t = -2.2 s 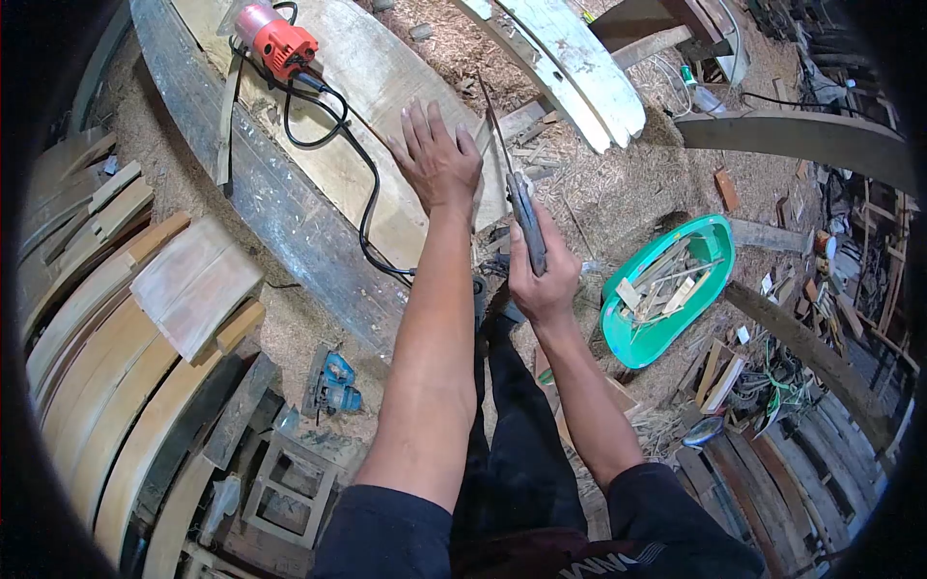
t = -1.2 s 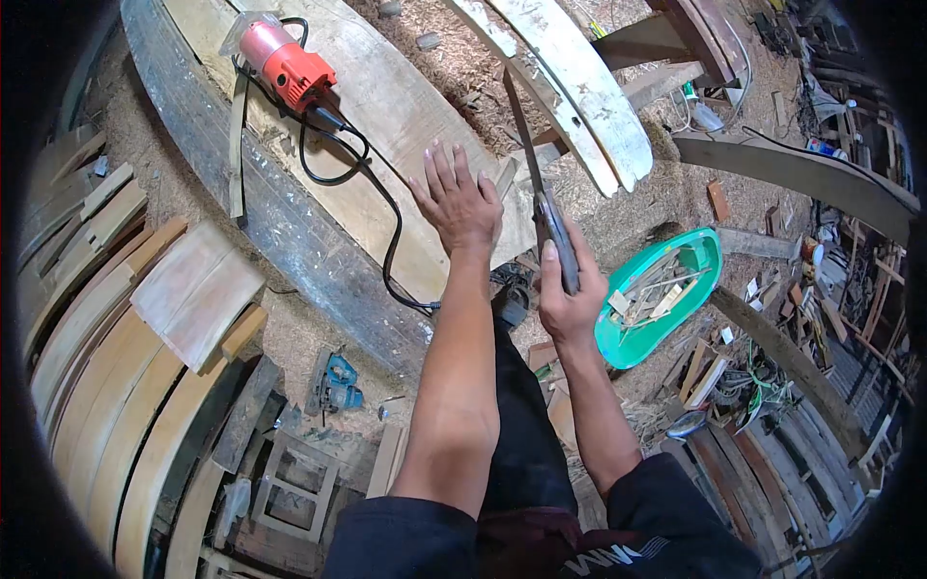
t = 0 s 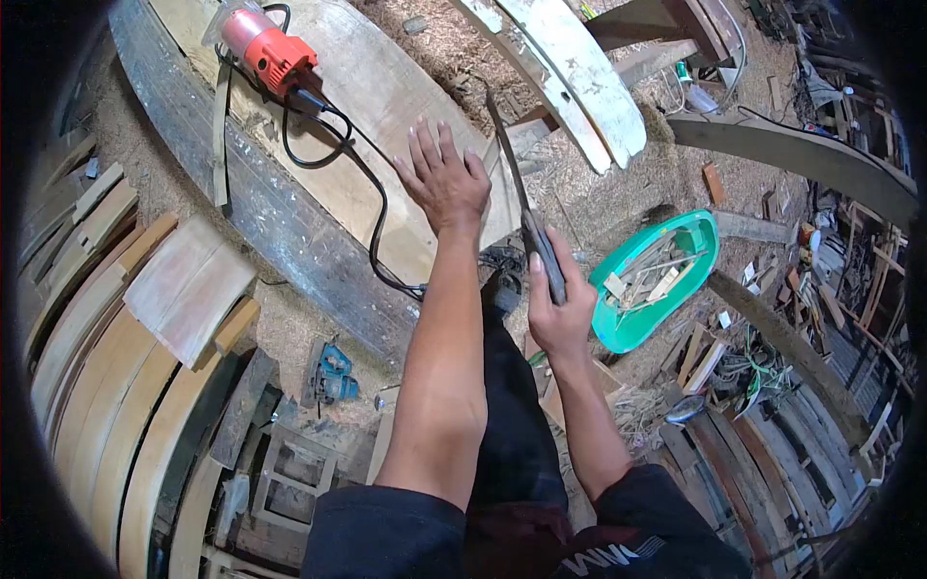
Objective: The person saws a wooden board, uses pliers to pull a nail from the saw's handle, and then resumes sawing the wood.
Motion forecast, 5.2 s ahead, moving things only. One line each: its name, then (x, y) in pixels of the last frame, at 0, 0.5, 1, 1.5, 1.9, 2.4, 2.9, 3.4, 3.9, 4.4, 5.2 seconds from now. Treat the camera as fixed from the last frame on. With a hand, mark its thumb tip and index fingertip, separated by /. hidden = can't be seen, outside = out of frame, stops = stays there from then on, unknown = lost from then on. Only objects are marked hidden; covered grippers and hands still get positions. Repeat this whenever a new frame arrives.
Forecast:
handsaw with worn dark handle: (524, 206) (529, 208) (533, 191) (536, 158) (633, 196) outside hidden hidden outside outside hidden
narrow wooden offcut strip: hidden hidden hidden hidden (494, 196) outside hidden hidden hidden hidden hidden
left hand: (467, 152)/(440, 123) (468, 148)/(443, 123) (472, 146)/(440, 123) (477, 144)/(441, 122) (505, 152)/(489, 137) unknown
right hand: (536, 262)/(550, 228) (546, 261)/(558, 232) (551, 239)/(560, 211) (557, 205)/(556, 182) (691, 264)/(672, 297) (741, 553)/(720, 571) outside outside outside outside outside

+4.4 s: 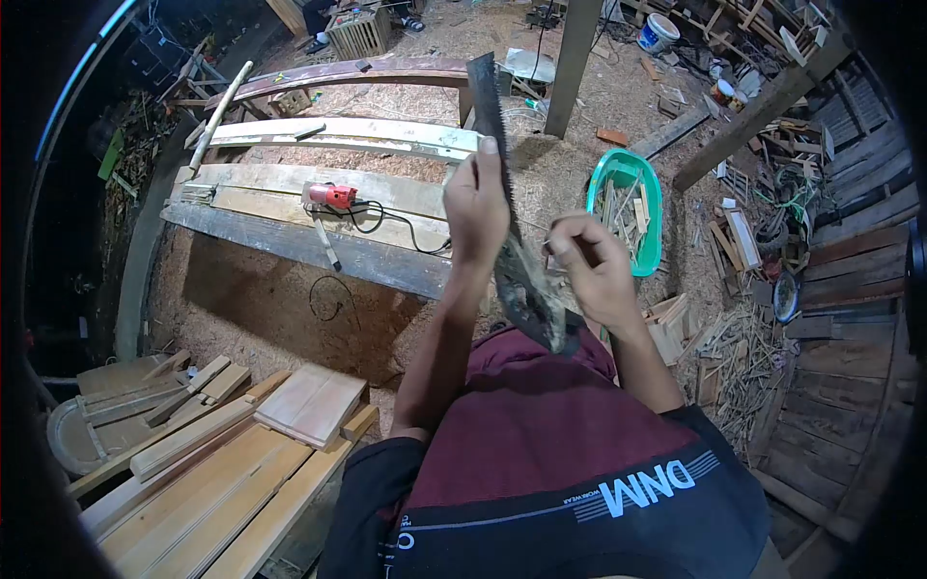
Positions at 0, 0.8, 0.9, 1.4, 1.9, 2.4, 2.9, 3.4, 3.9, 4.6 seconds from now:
handsaw with worn dark handle: (511, 224) (497, 228) (497, 228) (500, 224) (495, 221) (500, 218) (507, 215) (503, 221) (510, 236) (525, 239)
left hand: (481, 142)/(499, 181) (431, 146)/(482, 176) (431, 146)/(481, 175) (452, 149)/(482, 185) (452, 150)/(479, 179) (466, 134)/(488, 169) (472, 133)/(491, 170) (477, 138)/(495, 178) (471, 150)/(500, 191) (493, 164)/(517, 204)
right hand: (556, 242)/(553, 242) (536, 270)/(537, 262) (536, 270)/(537, 262) (538, 273)/(540, 263) (532, 271)/(534, 258) (536, 258)/(536, 247) (539, 256)/(537, 244) (533, 265)/(531, 254) (536, 270)/(529, 255) (541, 268)/(540, 263)

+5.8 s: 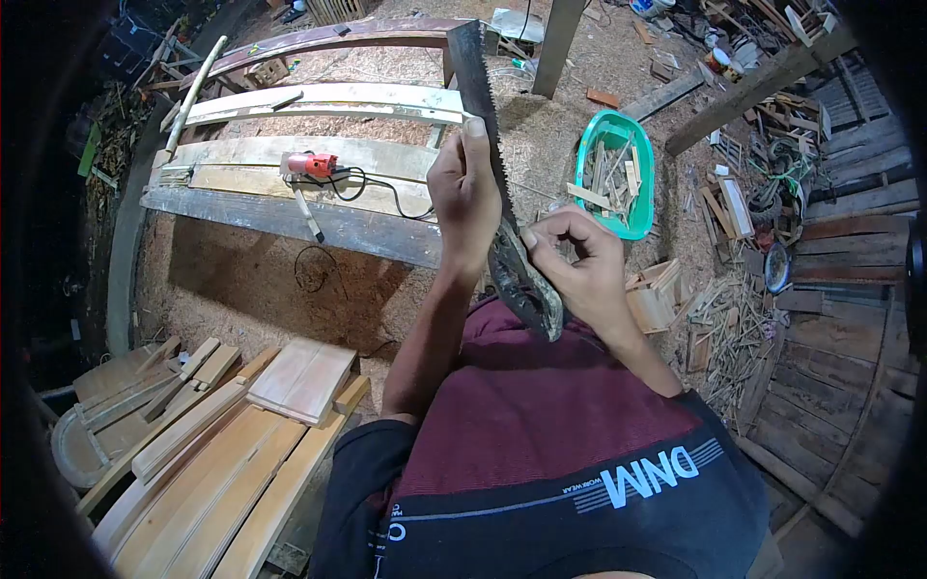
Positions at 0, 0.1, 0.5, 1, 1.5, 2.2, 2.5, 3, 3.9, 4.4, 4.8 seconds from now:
handsaw with worn dark handle: (504, 203) (506, 204) (499, 199) (506, 212) (525, 226) (527, 233) (526, 236) stops
narrow wooden offcut strip: (466, 122) (467, 122) (461, 138) (473, 153) (499, 177) (501, 183) (499, 185) (495, 185) (497, 184) (496, 188) (489, 187)
left hand: (473, 123)/(489, 165) (475, 123)/(490, 163) (472, 123)/(478, 160) (485, 146)/(492, 174) (511, 173)/(509, 196) (512, 180)/(516, 196) (512, 182)/(514, 195) (508, 185)/(513, 199) (505, 183)/(513, 206) stops
right hand: (532, 239)/(533, 235) (533, 240)/(536, 237) (526, 240)/(531, 229) (525, 246)/(534, 248) (538, 266)/(534, 253) (548, 268)/(538, 257) (539, 271)/(535, 261) (539, 269)/(537, 266) (543, 267)/(539, 269) (544, 268)/(542, 270) (563, 260)/(541, 267)

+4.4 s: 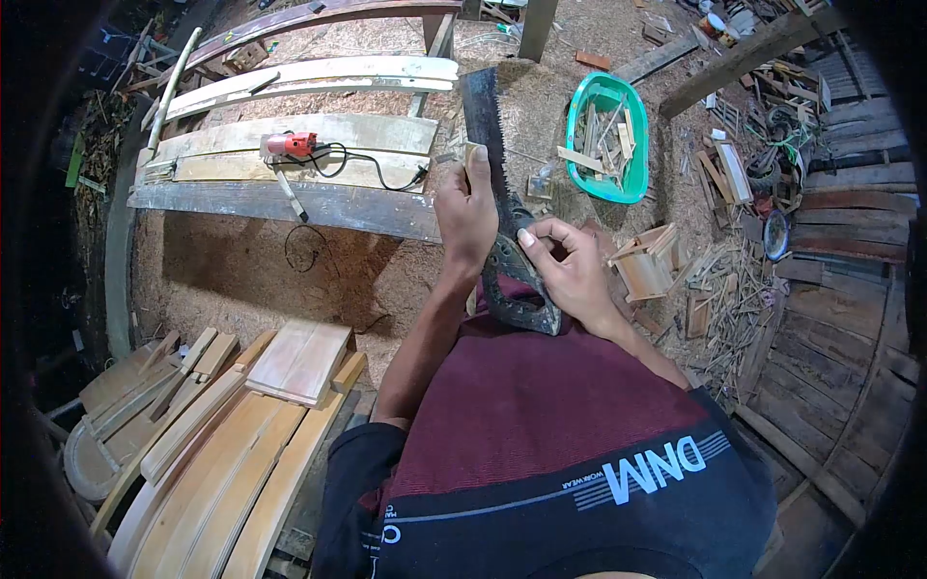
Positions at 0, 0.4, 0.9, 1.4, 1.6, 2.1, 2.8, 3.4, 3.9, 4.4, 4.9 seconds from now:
handsaw with worn dark handle: (503, 207) (494, 206) (493, 208) (491, 208) (495, 207) (496, 209) (505, 209) (504, 215) (502, 221) (498, 216) (591, 190)
narrow wooden offcut strip: (468, 153) (457, 153) (458, 158) (456, 157) (459, 155) (459, 157) (470, 153) (468, 160) (465, 162) (466, 155) (530, 241)
left hand: (478, 152)/(492, 176) (469, 150)/(482, 179) (473, 155)/(474, 179) (467, 155)/(476, 175) (466, 154)/(482, 170) (469, 154)/(479, 180) (481, 151)/(490, 178) (473, 161)/(492, 174) (473, 164)/(490, 178) (472, 156)/(488, 181) (545, 134)/(548, 162)
right hand: (524, 237)/(522, 240) (544, 229)/(521, 237) (521, 250)/(521, 245) (517, 246)/(516, 242) (515, 245)/(512, 244) (518, 249)/(515, 250) (529, 253)/(528, 254) (528, 263)/(527, 261) (523, 263)/(524, 261) (534, 252)/(523, 250) (602, 255)/(594, 261)

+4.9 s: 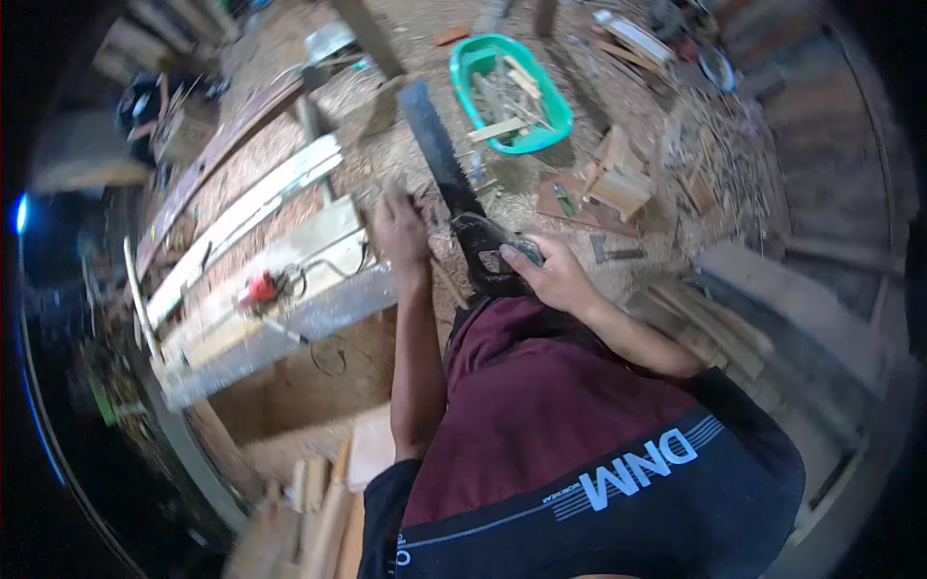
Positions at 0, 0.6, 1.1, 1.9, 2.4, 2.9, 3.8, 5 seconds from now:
handsaw with worn dark handle: (459, 200) (567, 204) (560, 188) (546, 196) stops
narrow wooden offcut strip: (443, 278) (518, 206) stops
left hand: (388, 184)/(413, 200) (539, 202)/(534, 197) (535, 214)/(537, 205) (540, 200)/(544, 205) (539, 199)/(544, 202) (540, 201)/(544, 208) (541, 202)/(545, 207) (541, 202)/(541, 193)
right hand: (505, 253)/(510, 255) (571, 226)/(575, 232) (561, 207)/(561, 207) (566, 206)/(569, 203) (565, 212)/(567, 208) (559, 220)/(563, 210) stops

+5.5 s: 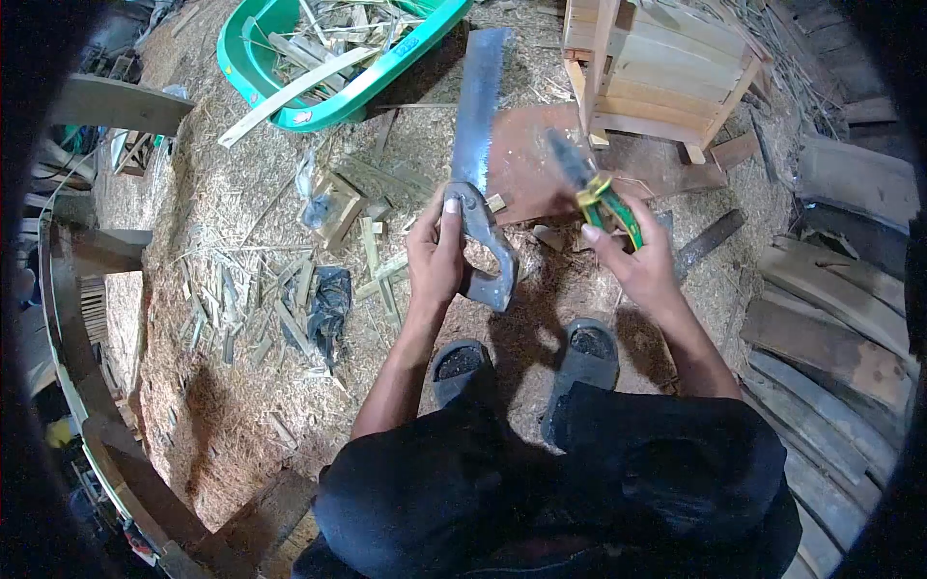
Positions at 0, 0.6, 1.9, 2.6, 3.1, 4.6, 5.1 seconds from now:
handsaw with worn dark handle: (469, 177) (496, 191) (507, 198) (513, 203) (507, 202) (486, 193) (482, 199)
green and yellow pliers: (594, 191) (557, 185) stops
left hand: (453, 203)/(454, 182) (477, 211)/(496, 197) (483, 221)/(491, 200) (490, 219)/(512, 213) (483, 219)/(501, 208) (470, 221)/(487, 212) (467, 222)/(482, 211)
right hand: (589, 235)/(597, 195) (558, 218)/(554, 202) (537, 234)/(534, 219) (536, 233)/(541, 217) (536, 240)/(531, 225) (526, 233)/(526, 215) (520, 232)/(518, 224)

